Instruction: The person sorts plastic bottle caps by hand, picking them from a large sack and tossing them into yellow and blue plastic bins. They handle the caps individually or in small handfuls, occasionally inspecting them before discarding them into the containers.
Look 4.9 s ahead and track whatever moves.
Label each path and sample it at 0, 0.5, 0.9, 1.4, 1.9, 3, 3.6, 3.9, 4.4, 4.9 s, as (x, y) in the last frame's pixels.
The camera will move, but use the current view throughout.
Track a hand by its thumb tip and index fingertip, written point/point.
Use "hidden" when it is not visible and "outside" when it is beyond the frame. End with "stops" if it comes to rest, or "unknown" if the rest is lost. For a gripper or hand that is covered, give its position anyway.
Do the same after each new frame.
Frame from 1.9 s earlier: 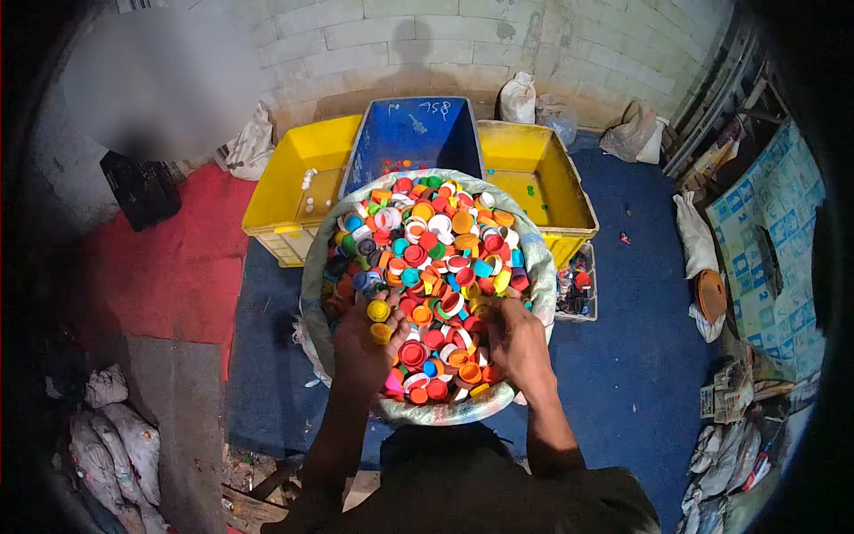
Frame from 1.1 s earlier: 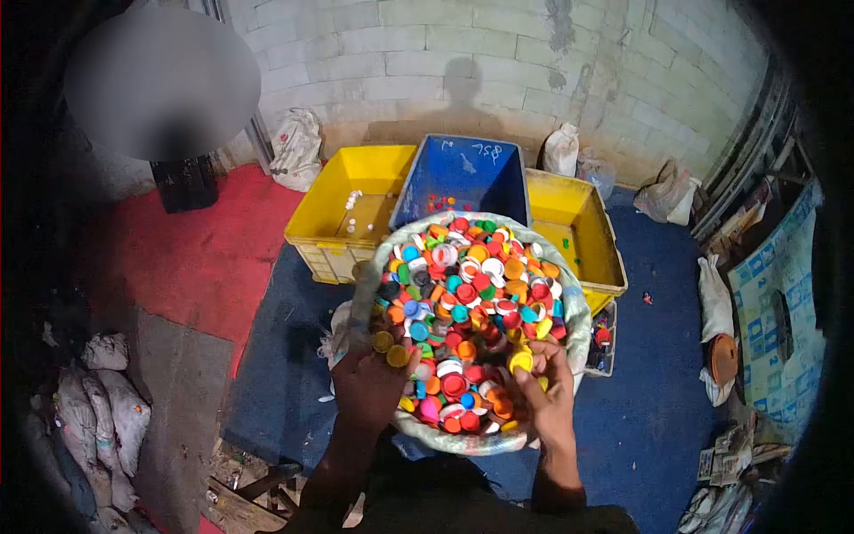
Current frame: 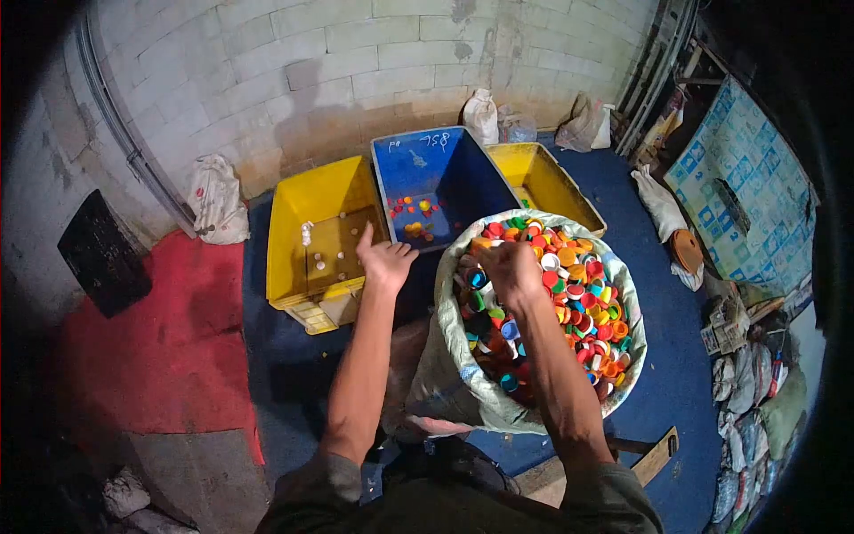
pair of turquoise bottle caps: hidden (529, 347) (529, 347) (529, 347) (529, 347) (487, 347) hidden hidden hidden hidden
handful of turquoise bottle caps: hidden (510, 380) (510, 380) (510, 380) hidden hidden (566, 391) (596, 410) (615, 399) hidden
left hand: (372, 226)/(392, 241) (478, 328)/(462, 300) (487, 337)/(479, 298) (507, 355)/(509, 314) (531, 357)/(541, 318) (489, 332)/(501, 323) (550, 323)/(544, 299) (554, 321)/(549, 292) (553, 319)/(554, 295) (560, 319)/(565, 304)
right hand: (500, 242)/(494, 240) (502, 430)/(510, 397) (538, 426)/(551, 400) (548, 421)/(557, 398) (559, 422)/(567, 402) (530, 398)/(524, 367) (572, 399)/(574, 375) (615, 414)/(607, 396) (613, 399)/(620, 385) (632, 362)/(637, 354)

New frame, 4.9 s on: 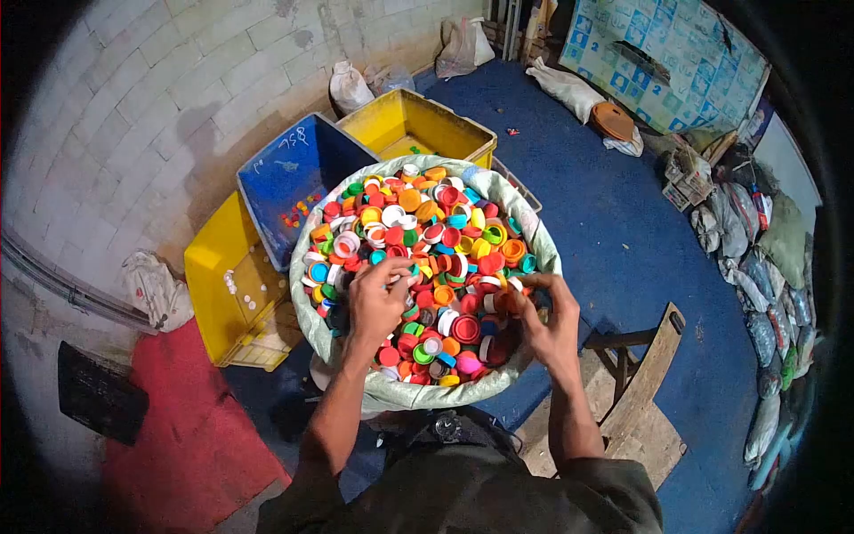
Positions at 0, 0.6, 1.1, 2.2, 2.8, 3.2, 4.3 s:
pair of turquoise bottle caps: hidden (398, 290) (429, 310) (553, 209) hidden hidden hidden
left hand: (410, 279)/(408, 260) (391, 287)/(388, 264) (416, 298)/(422, 276) (533, 200)/(545, 196) (505, 169)/(506, 156) (602, 217)/(585, 205) (450, 357)/(414, 348)
right hand: (524, 295)/(527, 282) (501, 245)/(502, 228) (498, 248)/(500, 243) (581, 184)/(570, 179) (521, 146)/(508, 145) (533, 171)/(524, 164) (554, 302)/(551, 284)

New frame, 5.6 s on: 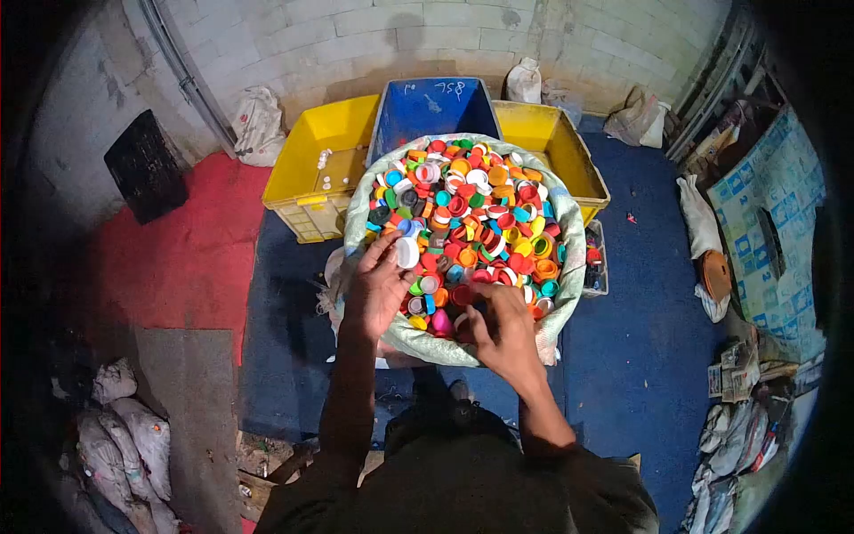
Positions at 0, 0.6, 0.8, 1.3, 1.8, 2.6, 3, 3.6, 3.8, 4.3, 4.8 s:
pair of white bottle caps: (406, 252) (352, 280) (357, 263) hidden hidden (394, 272) (415, 280) (369, 305) (311, 310) (272, 191) hidden
handful of white bottle caps: hidden hidden hidden hidden hidden hidden (514, 264) (460, 307) (344, 316) (303, 194) hidden
left hand: (394, 251)/(399, 231) (339, 252)/(349, 258) (381, 250)/(371, 250) (407, 249)/(392, 230) (401, 249)/(389, 231) (389, 265)/(397, 252) (400, 258)/(421, 257) (359, 292)/(371, 275) (332, 309)/(317, 287) (246, 185)/(273, 177) (281, 253)/(298, 252)
right hand: (476, 313)/(477, 288) (430, 294)/(437, 273) (435, 292)/(439, 274) (562, 303)/(554, 293) (497, 328)/(502, 313) (456, 327)/(480, 306) (524, 266)/(521, 248) (475, 277)/(450, 292) (360, 291)/(337, 304) (316, 193)/(310, 186) (228, 244)/(231, 222)

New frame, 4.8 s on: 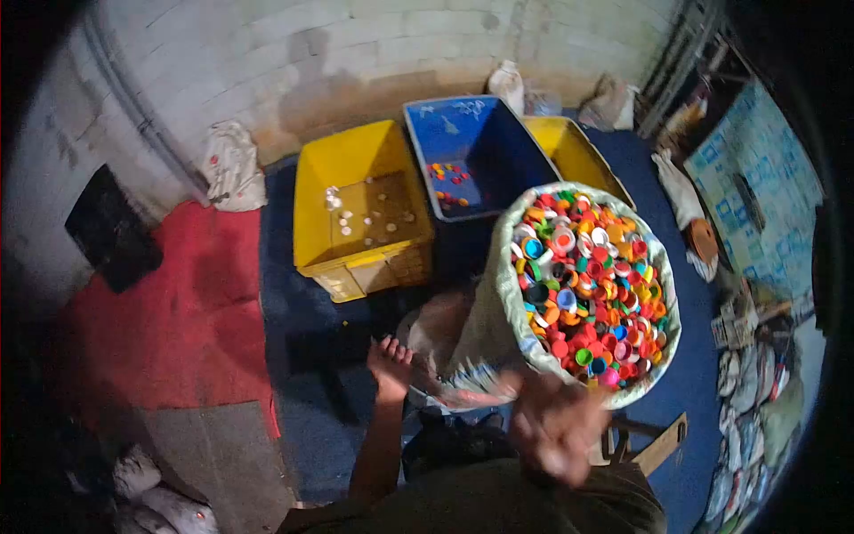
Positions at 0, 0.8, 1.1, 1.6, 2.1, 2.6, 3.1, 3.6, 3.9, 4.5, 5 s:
pair of black bottle caps: hidden hidden hidden hidden (545, 315) hidden hidden hidden hidden (589, 310) (591, 330)
handful of black bottle caps: hidden hidden hidden hidden hidden hidden (661, 346) (688, 343) (670, 322) hidden hidden
left hand: (369, 339)/(389, 333) (565, 299)/(556, 287) (579, 286)/(584, 265) (578, 287)/(568, 263) (542, 306)/(539, 293) (560, 278)/(551, 275) (576, 263)/(591, 237) (581, 263)/(596, 237) (591, 267)/(590, 246) (586, 312)/(580, 291) (590, 316)/(592, 304)
right hand: (572, 431)/(553, 405) (754, 453)/(768, 451) (754, 429)/(767, 417) (726, 396)/(738, 376) (583, 283)/(588, 266) (571, 278)/(580, 260) (674, 335)/(663, 329) (702, 335)/(692, 325) (658, 318)/(658, 312) (641, 329)/(640, 311) (632, 335)/(631, 309)

